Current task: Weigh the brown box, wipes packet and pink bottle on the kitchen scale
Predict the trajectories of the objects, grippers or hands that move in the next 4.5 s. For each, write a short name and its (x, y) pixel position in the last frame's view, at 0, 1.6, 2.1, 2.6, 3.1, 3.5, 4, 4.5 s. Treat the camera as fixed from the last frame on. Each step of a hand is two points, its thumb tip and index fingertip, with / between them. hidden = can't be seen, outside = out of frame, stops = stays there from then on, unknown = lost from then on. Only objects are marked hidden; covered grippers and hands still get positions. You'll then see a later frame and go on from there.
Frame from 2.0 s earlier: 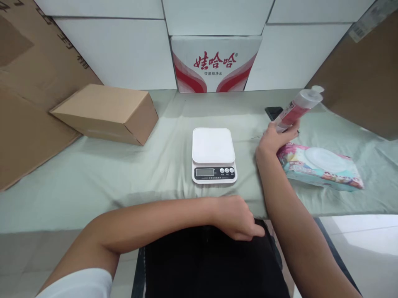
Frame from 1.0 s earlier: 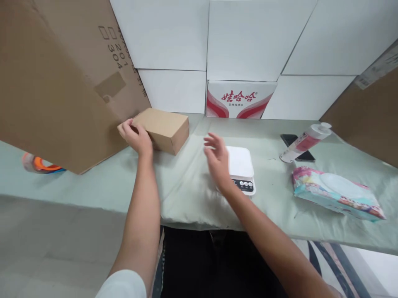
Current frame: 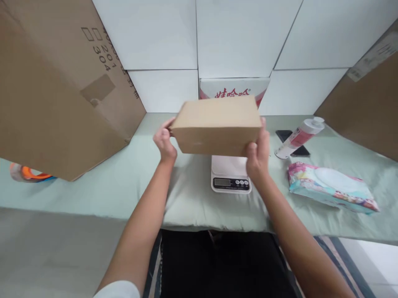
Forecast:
small brown cardboard box: (216, 126) (238, 142) (238, 142) (238, 143) (205, 122) (166, 136) stops
pink and white bottle: (300, 138) (300, 138) (300, 138) (300, 138) (300, 138) (300, 138) (301, 135) (289, 126)
left hand: (160, 129)/(174, 120) (195, 143)/(198, 129) (191, 135)/(194, 132) (200, 139)/(200, 139) (162, 127)/(170, 121) (130, 133)/(138, 133) (129, 136)/(135, 138) (128, 137)/(133, 139)
right hand: (247, 144)/(255, 118) (276, 159)/(282, 141) (282, 156)/(286, 138) (281, 156)/(281, 137) (242, 144)/(241, 123) (189, 151)/(187, 139) (293, 138)/(319, 138) (270, 133)/(285, 129)

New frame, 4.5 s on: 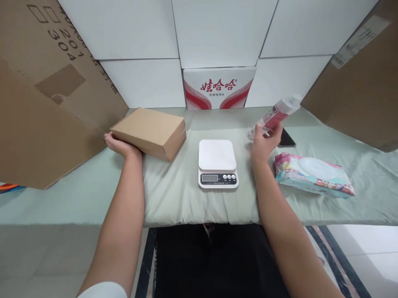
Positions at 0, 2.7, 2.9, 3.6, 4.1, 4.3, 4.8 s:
colorful wipes packet: (314, 175) (314, 175) (314, 175) (314, 175) (313, 173) (266, 147) (219, 147)
pink and white bottle: (275, 117) (275, 126) stops
left hand: (106, 136)/(112, 138) (109, 136)/(114, 136) (109, 137)/(113, 136) (295, 201)/(290, 172) (298, 189)/(292, 146) (252, 170)/(243, 125) (210, 163)/(201, 132)
right hand: (257, 125)/(271, 120) (264, 132)/(278, 123) (264, 132)/(276, 125) (357, 198)/(373, 181) (328, 178)/(336, 159) (283, 156)/(296, 133) (231, 151)/(238, 132)

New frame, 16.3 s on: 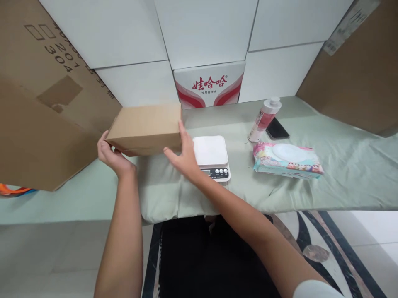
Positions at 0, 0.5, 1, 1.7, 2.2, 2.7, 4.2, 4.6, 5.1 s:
small brown cardboard box: (147, 130) (211, 132) (209, 134) (210, 133) (132, 136) (127, 141) stops
colorful wipes packet: (287, 160) (287, 160) (287, 160) (287, 160) (287, 160) (287, 160) (210, 138) stops
left hand: (101, 142)/(107, 132) (173, 150)/(172, 133) (173, 151)/(172, 136) (166, 147)/(177, 141) (93, 155)/(107, 148) (87, 159)/(90, 153) (205, 154)/(196, 127) (203, 155)/(194, 128) (190, 154)/(184, 125)
right hand: (165, 148)/(179, 120) (239, 143)/(250, 120) (241, 146)/(243, 129) (244, 145)/(246, 127) (152, 146)/(157, 128) (141, 153)/(154, 130) (230, 130)/(225, 121) (228, 135)/(225, 125) (254, 124)/(246, 119)

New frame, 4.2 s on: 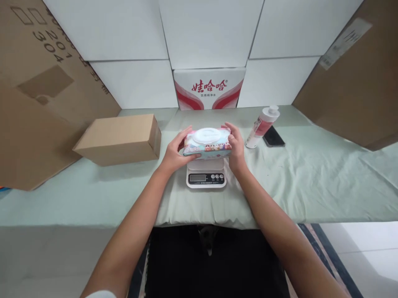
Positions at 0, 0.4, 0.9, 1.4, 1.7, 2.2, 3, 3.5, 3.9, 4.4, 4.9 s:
colorful wipes packet: (207, 142) (206, 146) (207, 145) (207, 146) (206, 146) (208, 146) (294, 167) (300, 167) stops
pink and white bottle: (262, 127) (262, 127) (262, 127) (262, 127) (262, 127) (262, 127) (262, 127) (261, 129) (240, 116) (209, 133) (206, 134)
left hand: (201, 159)/(193, 131) (199, 160)/(191, 131) (186, 158)/(181, 127) (191, 161)/(185, 131) (193, 159)/(186, 132) (196, 162)/(187, 131) (286, 181)/(278, 144) (108, 125)/(94, 110) (85, 141)/(70, 141) (72, 154)/(68, 157) (70, 159)/(72, 155)
right hand: (227, 136)/(223, 126) (225, 141)/(223, 130) (251, 131)/(244, 126) (236, 137)/(229, 130) (222, 147)/(224, 131) (223, 145)/(226, 132) (317, 163)/(316, 156) (255, 129)/(269, 121) (224, 130)/(234, 124) (200, 147)/(207, 133) (232, 128)/(234, 125)

